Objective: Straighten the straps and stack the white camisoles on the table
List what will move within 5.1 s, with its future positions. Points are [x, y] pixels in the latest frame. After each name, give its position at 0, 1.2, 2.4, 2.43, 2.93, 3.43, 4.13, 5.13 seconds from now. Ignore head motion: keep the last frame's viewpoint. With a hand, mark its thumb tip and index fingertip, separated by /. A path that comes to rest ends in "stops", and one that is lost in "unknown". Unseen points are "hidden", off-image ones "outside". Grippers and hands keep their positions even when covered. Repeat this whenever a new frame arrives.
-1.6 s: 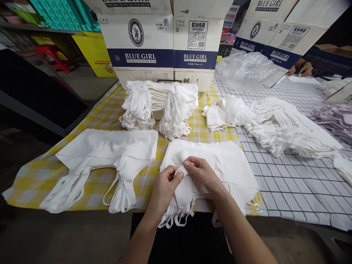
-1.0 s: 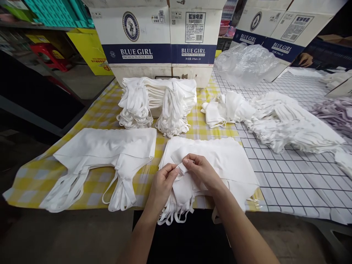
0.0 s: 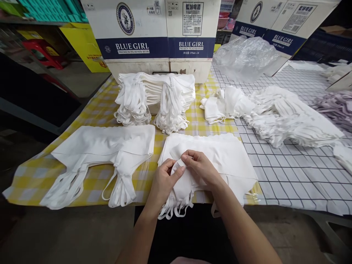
white camisole: [210, 158] [207, 160] [207, 158] [207, 158] [202, 159] [211, 160] [205, 168] [216, 164]
left hand: [184, 167]/[181, 171] [177, 169]/[174, 171] [165, 169]/[166, 158] [165, 169]/[165, 158] [167, 166]/[161, 154] [168, 172]/[163, 154] [198, 163]/[191, 143] [203, 157]/[198, 137]
right hand: [184, 156]/[184, 163] [188, 180]/[184, 180] [198, 176]/[193, 172] [203, 174]/[198, 169] [235, 162]/[233, 157] [177, 175]/[174, 165] [209, 148]/[194, 138] [227, 146]/[229, 155]

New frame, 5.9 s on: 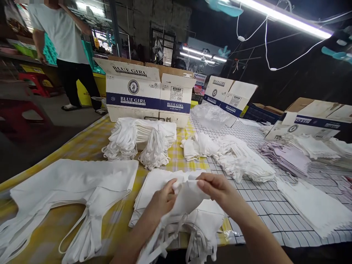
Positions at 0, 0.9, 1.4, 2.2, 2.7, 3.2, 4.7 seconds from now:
white camisole: [186, 198] [181, 191] [185, 201] [186, 199] [186, 197] [184, 199] [179, 199]
left hand: [178, 191]/[178, 179] [187, 199]/[185, 204] [184, 195]/[182, 205] [186, 202]/[185, 205] [185, 205]/[185, 208] [182, 202]/[182, 206] [187, 203]/[180, 203]
right hand: [199, 182]/[201, 194] [188, 209]/[189, 199] [196, 196]/[194, 204] [195, 197]/[192, 205] [194, 198]/[191, 207] [192, 203]/[191, 207] [186, 207]/[184, 195]

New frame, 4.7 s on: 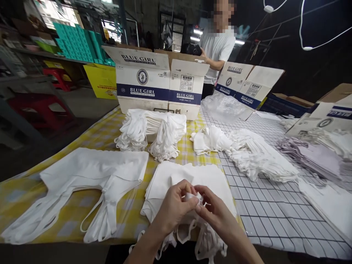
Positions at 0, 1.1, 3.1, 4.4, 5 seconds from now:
white camisole: [190, 196] [210, 192] [217, 143] stops
white camisole: [205, 178] [205, 178] [205, 178] [190, 194] [185, 193]
left hand: [198, 200]/[190, 199] [195, 186]/[202, 176] [166, 197]/[166, 195] [152, 196]/[155, 191] [157, 189]/[161, 191]
right hand: [197, 204]/[194, 190] [214, 180]/[210, 179] [223, 163]/[220, 158] [160, 191]/[158, 192] [166, 177]/[169, 183]

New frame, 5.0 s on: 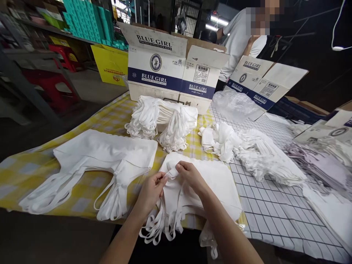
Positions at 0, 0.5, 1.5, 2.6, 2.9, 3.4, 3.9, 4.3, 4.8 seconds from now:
white camisole: [205, 183] [205, 183] [203, 182] [206, 178] [205, 177] [204, 175] [205, 175] [204, 181] [204, 188]
left hand: [168, 177]/[170, 179] [170, 183]/[170, 182] [164, 174]/[162, 169] [180, 186]/[182, 189] [178, 186]/[183, 185] [186, 174]/[186, 180] [187, 175]/[186, 179] [170, 197]/[168, 190] [168, 214]/[166, 215]
right hand: [177, 166]/[179, 173] [173, 182]/[170, 182] [241, 189]/[235, 187] [225, 196]/[219, 199] [226, 194]/[220, 196] [224, 185]/[220, 189] [225, 186]/[222, 190] [233, 210]/[232, 207] [232, 229]/[234, 234]

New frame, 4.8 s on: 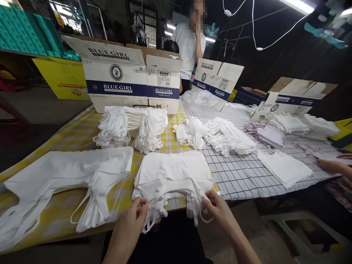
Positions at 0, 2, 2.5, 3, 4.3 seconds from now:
white camisole: [173, 172] [172, 163] [174, 167] [172, 170] [175, 175]
right hand: [203, 198]/[206, 202] [201, 160]/[201, 162] [199, 156]/[203, 162] [203, 154]/[201, 157] [213, 153]/[210, 154]

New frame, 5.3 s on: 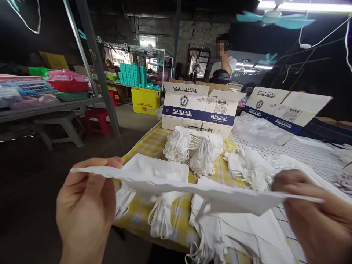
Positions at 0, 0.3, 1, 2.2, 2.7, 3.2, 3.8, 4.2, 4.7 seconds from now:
white camisole: [198, 194] [200, 240] [221, 188] [214, 250] [158, 177] [156, 172] [157, 169] stops
left hand: [100, 174]/[98, 170] [150, 226]/[141, 223] [174, 169]/[173, 168] unknown
right hand: [272, 196]/[268, 190] [276, 257]/[271, 263] [281, 179]/[275, 177] [301, 248]/[301, 257] [193, 170]/[196, 177] [187, 166]/[187, 169] [199, 173]/[199, 166] [277, 215]/[274, 214] [268, 240]/[268, 236]

